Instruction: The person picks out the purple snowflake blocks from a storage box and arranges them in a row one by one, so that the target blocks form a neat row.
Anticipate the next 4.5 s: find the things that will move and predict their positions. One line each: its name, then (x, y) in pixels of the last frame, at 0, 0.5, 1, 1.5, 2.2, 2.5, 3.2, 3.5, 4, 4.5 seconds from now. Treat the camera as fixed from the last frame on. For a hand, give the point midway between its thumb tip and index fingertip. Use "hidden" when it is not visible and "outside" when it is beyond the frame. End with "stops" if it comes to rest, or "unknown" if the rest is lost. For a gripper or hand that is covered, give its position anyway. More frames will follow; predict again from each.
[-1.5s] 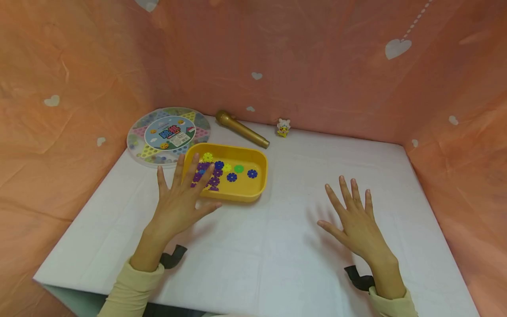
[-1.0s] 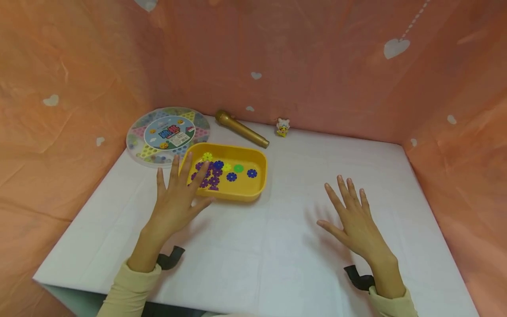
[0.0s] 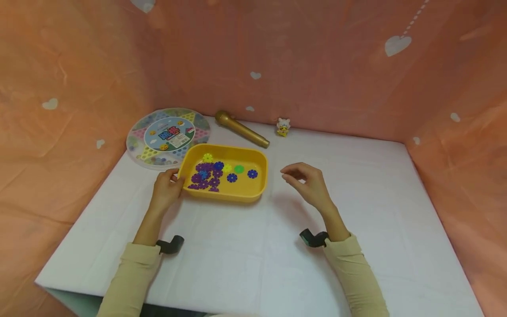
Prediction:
purple snowflake block: hidden hidden hidden hidden hidden hidden hidden (215, 182) (214, 180) (212, 171)
right hand: (281, 175) (243, 161) (224, 155) (211, 160) (208, 181) (207, 184) (209, 183) (208, 185) (206, 184) (207, 173)

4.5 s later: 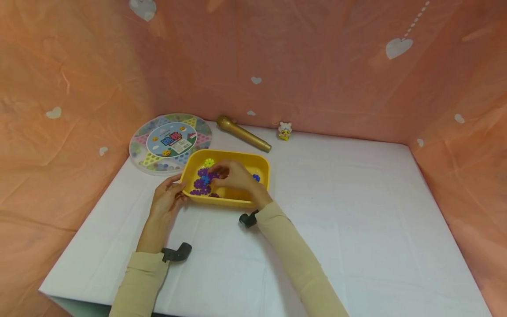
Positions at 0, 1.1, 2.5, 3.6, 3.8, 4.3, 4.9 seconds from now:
purple snowflake block: (213, 176) (292, 182) (289, 184) stops
right hand: (209, 178) (288, 183) (285, 185) (256, 165) (235, 162) (200, 170) (192, 183)

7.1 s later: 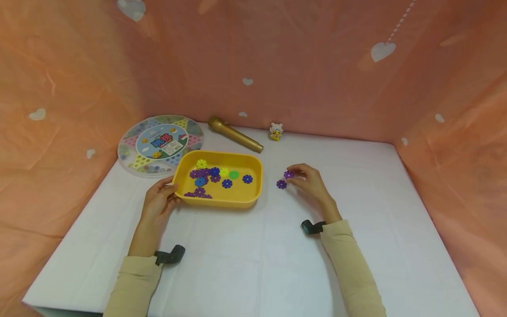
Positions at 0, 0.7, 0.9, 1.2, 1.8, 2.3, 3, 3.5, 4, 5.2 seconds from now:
purple snowflake block: (288, 174) (295, 184) stops
right hand: (286, 175) (292, 184) (291, 185) (291, 185) (288, 178) (248, 158) (205, 162) (199, 168) (195, 172) (193, 170)

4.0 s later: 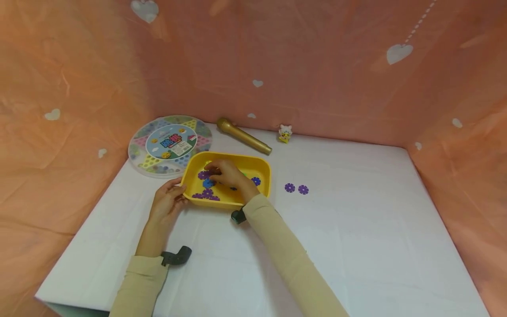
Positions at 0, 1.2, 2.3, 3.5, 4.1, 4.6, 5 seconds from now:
purple snowflake block: hidden (208, 172) (296, 173) (316, 190) stops
right hand: (204, 173) (201, 171) (293, 174) (311, 190) (311, 188) (275, 169) (228, 162)

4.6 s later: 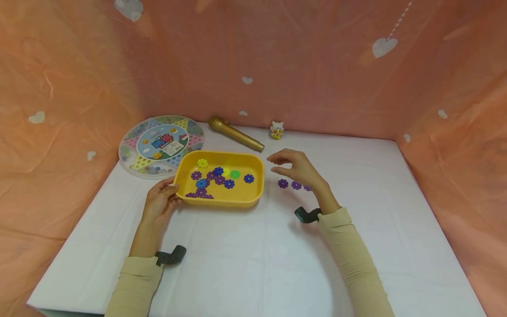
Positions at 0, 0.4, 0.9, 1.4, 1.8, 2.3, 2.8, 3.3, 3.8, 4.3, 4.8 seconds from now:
purple snowflake block: (219, 180) (219, 180) (219, 180) (219, 180) (219, 179) (219, 179) (218, 178) (220, 165) (285, 163) (313, 178) (320, 186)
right hand: (267, 165) (220, 160) (212, 170) (212, 179) (213, 179) (213, 179) (211, 179) (217, 166) (282, 163) (310, 178) (317, 185)

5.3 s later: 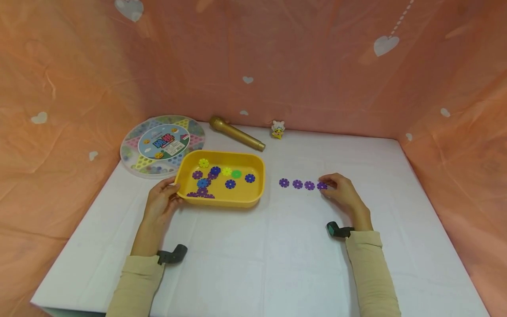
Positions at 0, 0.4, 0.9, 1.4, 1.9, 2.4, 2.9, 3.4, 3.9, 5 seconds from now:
purple snowflake block: hidden hidden hidden hidden hidden hidden hidden (209, 194) (211, 192) (221, 166)
right hand: (319, 186) (319, 184) (306, 171) (242, 160) (203, 179) (203, 195) (201, 198) (202, 194) (202, 193) (218, 165)

